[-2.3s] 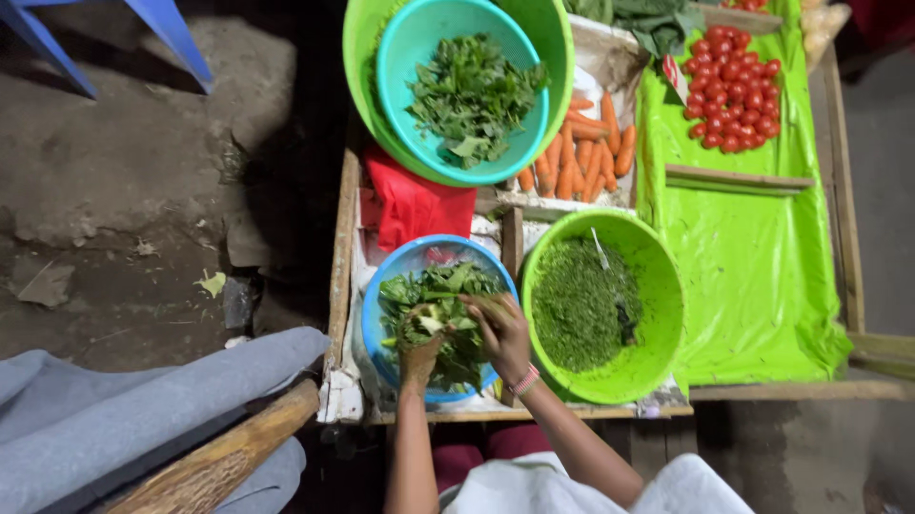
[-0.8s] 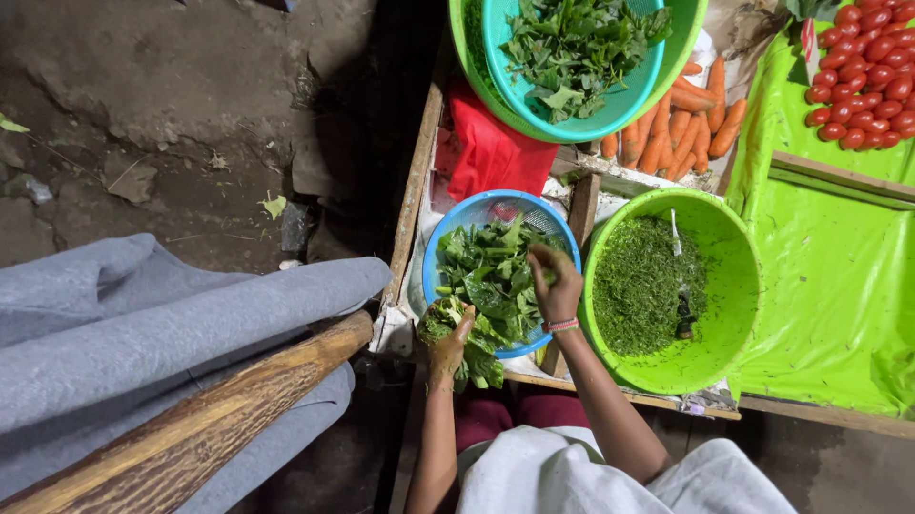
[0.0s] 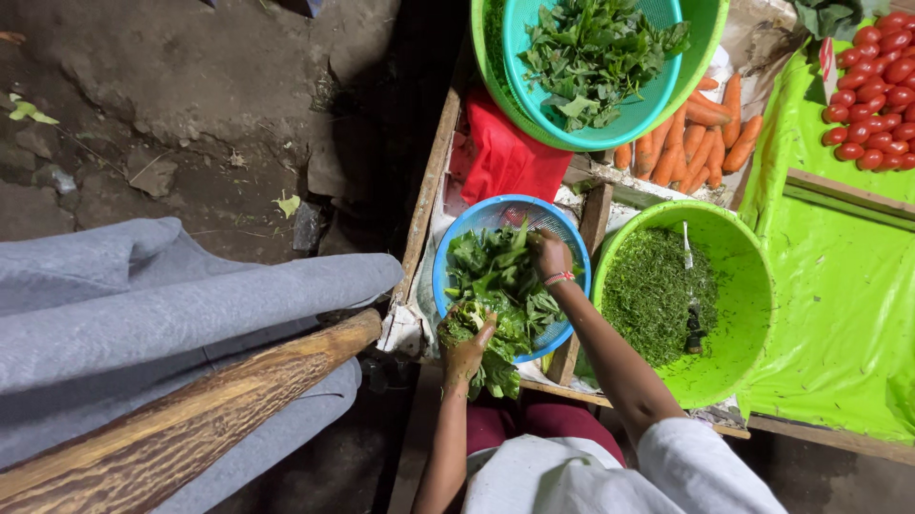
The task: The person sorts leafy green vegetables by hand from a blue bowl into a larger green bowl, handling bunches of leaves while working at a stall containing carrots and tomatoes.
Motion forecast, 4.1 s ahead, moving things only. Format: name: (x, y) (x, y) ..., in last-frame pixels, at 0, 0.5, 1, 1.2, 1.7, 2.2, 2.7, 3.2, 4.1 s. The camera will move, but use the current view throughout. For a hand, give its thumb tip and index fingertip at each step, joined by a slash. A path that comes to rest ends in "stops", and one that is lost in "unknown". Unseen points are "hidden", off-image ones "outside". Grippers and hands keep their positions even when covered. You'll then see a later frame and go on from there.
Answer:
pile of loose green leaves: (500, 271) (502, 269) (508, 274) (507, 268) (506, 271) (507, 269) (514, 271) (514, 271) (526, 272)
left hand: (494, 320)/(487, 311) (492, 317)/(483, 312) (483, 319)/(477, 311) (481, 317)/(475, 311) (478, 311)/(471, 301) (483, 313)/(473, 307) (483, 322)/(478, 291) (480, 320)/(474, 309) (465, 317)/(458, 307)
right hand: (532, 246)/(528, 235) (498, 297)/(504, 254) (515, 294)/(509, 251) (507, 258)/(507, 249) (506, 270)/(500, 262) (505, 269)/(495, 256) (495, 310)/(496, 301) (502, 308)/(497, 316) (463, 268)/(488, 247)

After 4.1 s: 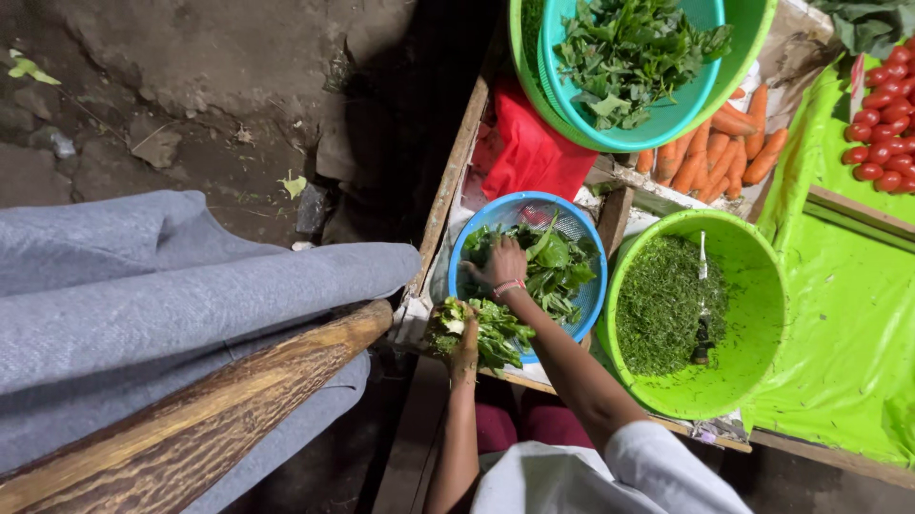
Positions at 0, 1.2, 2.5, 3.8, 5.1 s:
bunch of leafy greens: (479, 328) (442, 340) (454, 289) (465, 279) (462, 331)
pile of loose green leaves: (535, 267) (520, 277) (523, 262) (538, 253) (527, 231)
left hand: (468, 309)/(461, 299) (439, 321)/(434, 310) (475, 293)/(488, 274) (456, 243)/(445, 237) (457, 295)/(452, 287)
right hand: (469, 259)/(496, 239) (548, 324)/(553, 285) (542, 297)/(527, 284) (544, 317)/(540, 313) (629, 190)/(617, 189)

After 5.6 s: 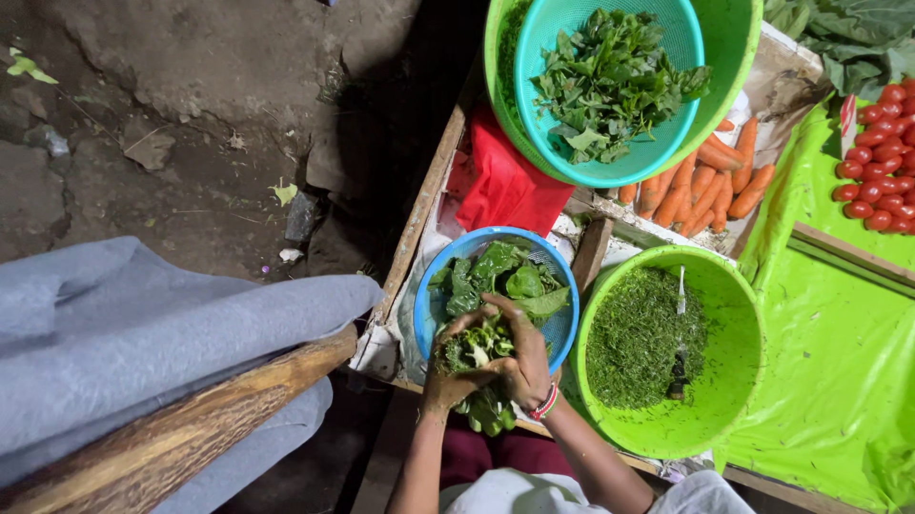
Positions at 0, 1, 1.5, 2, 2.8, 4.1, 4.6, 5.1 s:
bunch of leafy greens: (482, 364) (451, 379) (444, 341) (485, 385) (476, 394) (472, 373) (493, 359) (496, 387)
pile of loose green leaves: (500, 281) (505, 290) (508, 292) (497, 304) (497, 291) (504, 306) stops
left hand: (506, 365)/(486, 319) (465, 365)/(459, 349) (489, 350)/(478, 319) (508, 366)/(504, 344) (488, 377)/(469, 357) (475, 360)/(479, 346) (507, 344)/(514, 331) (497, 368)/(489, 331)
right hand: (509, 356)/(494, 301) (512, 311)/(518, 298) (508, 350)/(504, 337) (514, 346)/(511, 338) (525, 266)/(514, 252) (507, 288)/(496, 273) (523, 334)/(515, 323) (524, 347)/(510, 337)

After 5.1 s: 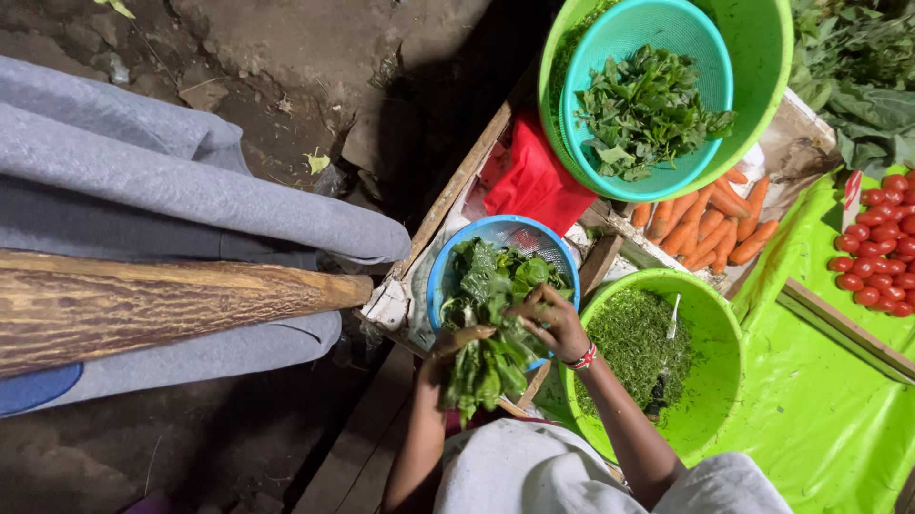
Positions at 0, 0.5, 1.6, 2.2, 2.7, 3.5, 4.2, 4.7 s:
bunch of leafy greens: (483, 357) (464, 354) (468, 353) (477, 351) (454, 350) (443, 351) (451, 356) (471, 362)
left hand: (486, 344)/(485, 311) (484, 330)/(472, 304) (476, 345)/(487, 308) (492, 349)/(479, 323) (467, 359)/(463, 341) (451, 335)/(442, 312) (455, 339)/(448, 321) (474, 356)/(476, 310)
right hand: (519, 320)/(509, 307) (535, 272)/(523, 274) (517, 341)/(507, 326) (541, 291)/(529, 297) (512, 306)/(499, 293) (546, 283)/(549, 274) (522, 332)/(514, 323) (522, 348)/(506, 331)

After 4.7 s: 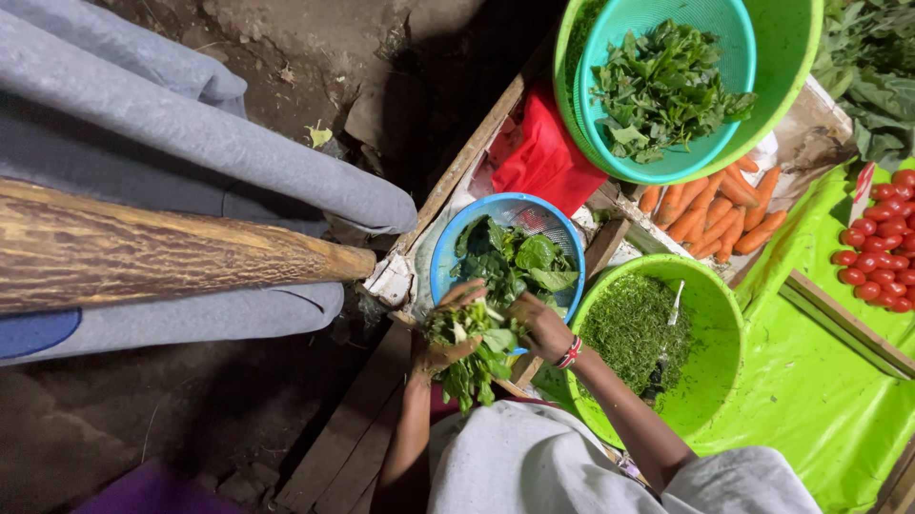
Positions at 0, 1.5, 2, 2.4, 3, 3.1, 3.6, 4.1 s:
bunch of leafy greens: (470, 344) (459, 353) (464, 339) (476, 341) (473, 325) (483, 329) (474, 333) (479, 336)
left hand: (475, 337)/(478, 292) (470, 346)/(459, 318) (476, 337)/(461, 305) (491, 352)/(484, 289) (499, 339)/(494, 302) (518, 382)/(485, 285) (513, 345)/(502, 306) (494, 326)/(484, 291)
right hand: (521, 332)/(506, 315) (529, 320)/(511, 305) (522, 301)/(517, 288) (512, 329)/(488, 257) (474, 374)/(490, 262) (487, 364)/(486, 264) (476, 392)/(493, 279) (509, 317)/(511, 297)

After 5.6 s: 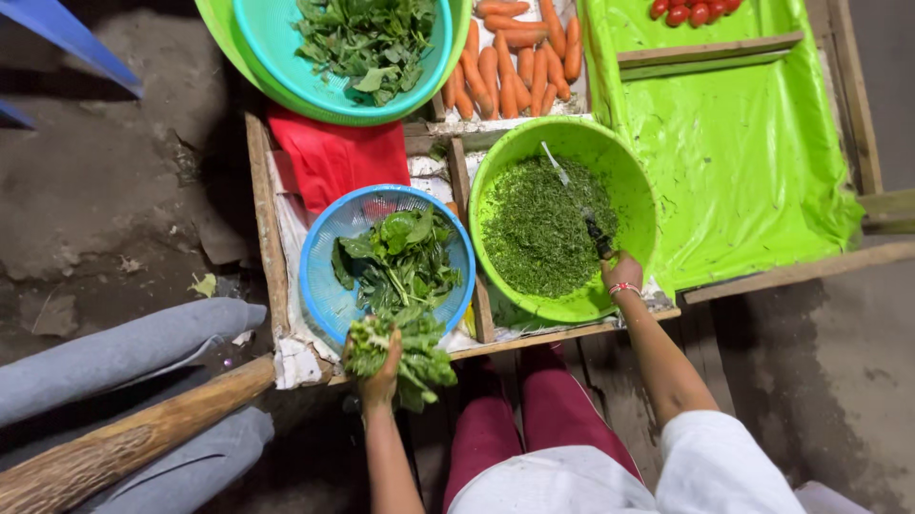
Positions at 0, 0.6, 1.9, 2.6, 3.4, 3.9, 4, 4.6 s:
bunch of leafy greens: (400, 354) (502, 339) (554, 298) (584, 285) (587, 287) (594, 286) stops
black-handled kitchen knife: (578, 203) (602, 174) hidden (650, 230) (658, 232) (662, 228) (665, 252) (659, 228)
left hand: (398, 339)/(380, 326) (499, 332)/(473, 320) (553, 277)/(529, 272) (587, 250)/(575, 249) (592, 257)/(580, 256) (601, 258)/(590, 251) (603, 259)/(591, 252) (609, 254)/(574, 244)
right hand: (598, 256)/(610, 248) (587, 247)/(598, 225) (584, 223)/(577, 220) (624, 229)/(607, 211) (620, 234)/(603, 217) stops

